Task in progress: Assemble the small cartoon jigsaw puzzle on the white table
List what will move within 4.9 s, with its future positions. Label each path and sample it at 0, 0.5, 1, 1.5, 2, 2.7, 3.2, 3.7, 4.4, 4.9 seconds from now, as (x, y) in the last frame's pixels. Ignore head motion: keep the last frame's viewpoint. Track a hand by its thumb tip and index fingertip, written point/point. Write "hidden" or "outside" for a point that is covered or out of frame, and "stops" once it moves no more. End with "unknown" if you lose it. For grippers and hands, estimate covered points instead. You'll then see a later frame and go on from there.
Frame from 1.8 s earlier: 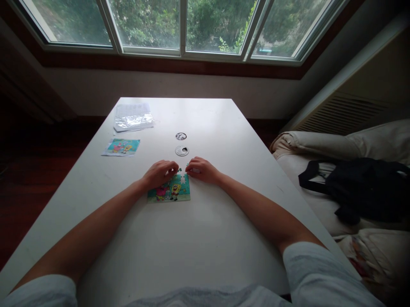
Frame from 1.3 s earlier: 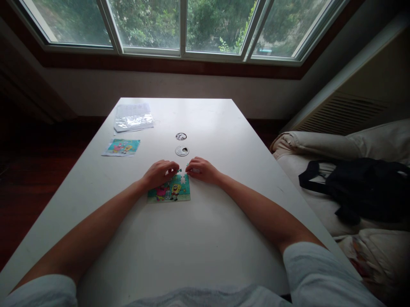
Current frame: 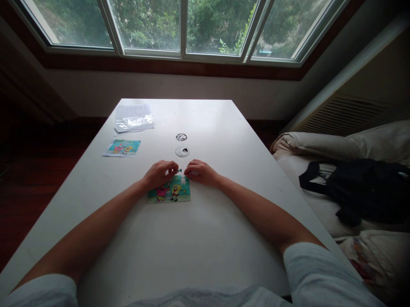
left hand: (175, 171)/(177, 172) (175, 172)/(177, 174) (179, 175)/(180, 176) (179, 179)/(180, 179) (179, 182)/(180, 179) (179, 179)/(180, 177) (178, 178)/(180, 177) (178, 176)/(180, 175) stops
right hand: (187, 176)/(185, 176) (186, 176)/(185, 176) (185, 174)/(185, 174) (188, 169)/(189, 169) (188, 168)/(188, 168) (188, 171)/(186, 171) (188, 173)/(186, 172) stops

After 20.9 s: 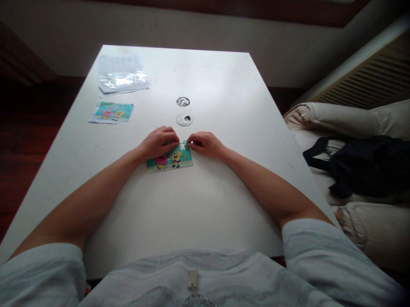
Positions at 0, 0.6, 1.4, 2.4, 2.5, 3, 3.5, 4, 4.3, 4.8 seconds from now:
small teal jigsaw piece: (185, 142) (185, 142) (185, 142) (192, 137) (192, 137) (192, 137) (189, 140) stops
left hand: (177, 144)/(179, 144) (177, 144)/(179, 144) (178, 143)/(179, 144) (177, 143)/(179, 144) (177, 143)/(179, 145) (178, 149)/(182, 148) (180, 153)/(184, 150) (178, 151)/(182, 147) stops
right hand: (189, 146)/(189, 146) (189, 146)/(189, 146) (188, 144)/(189, 146) (196, 134)/(195, 136) (200, 129)/(199, 132) (196, 135)/(195, 137) (191, 142)/(188, 141) stops

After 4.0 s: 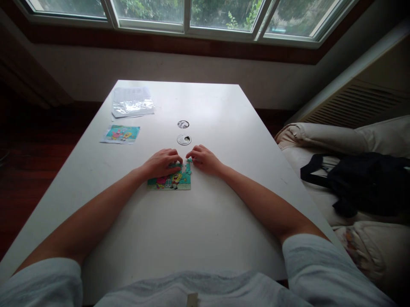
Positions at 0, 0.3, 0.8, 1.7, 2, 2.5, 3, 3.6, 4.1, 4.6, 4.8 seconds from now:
small teal jigsaw piece: (189, 160) (190, 158) (191, 158) (187, 164) (189, 165) (184, 165) (184, 167) (186, 166) (191, 162) (192, 156) (193, 156)
right hand: (193, 160)/(186, 160) (194, 158)/(188, 159) (191, 160)/(188, 158) (188, 165)/(184, 164) (193, 157)/(189, 156) (187, 162)/(183, 162) (185, 167)/(183, 167) (184, 166)/(184, 166) (191, 161)/(192, 161) (196, 154)/(193, 153) (194, 155)/(193, 153)

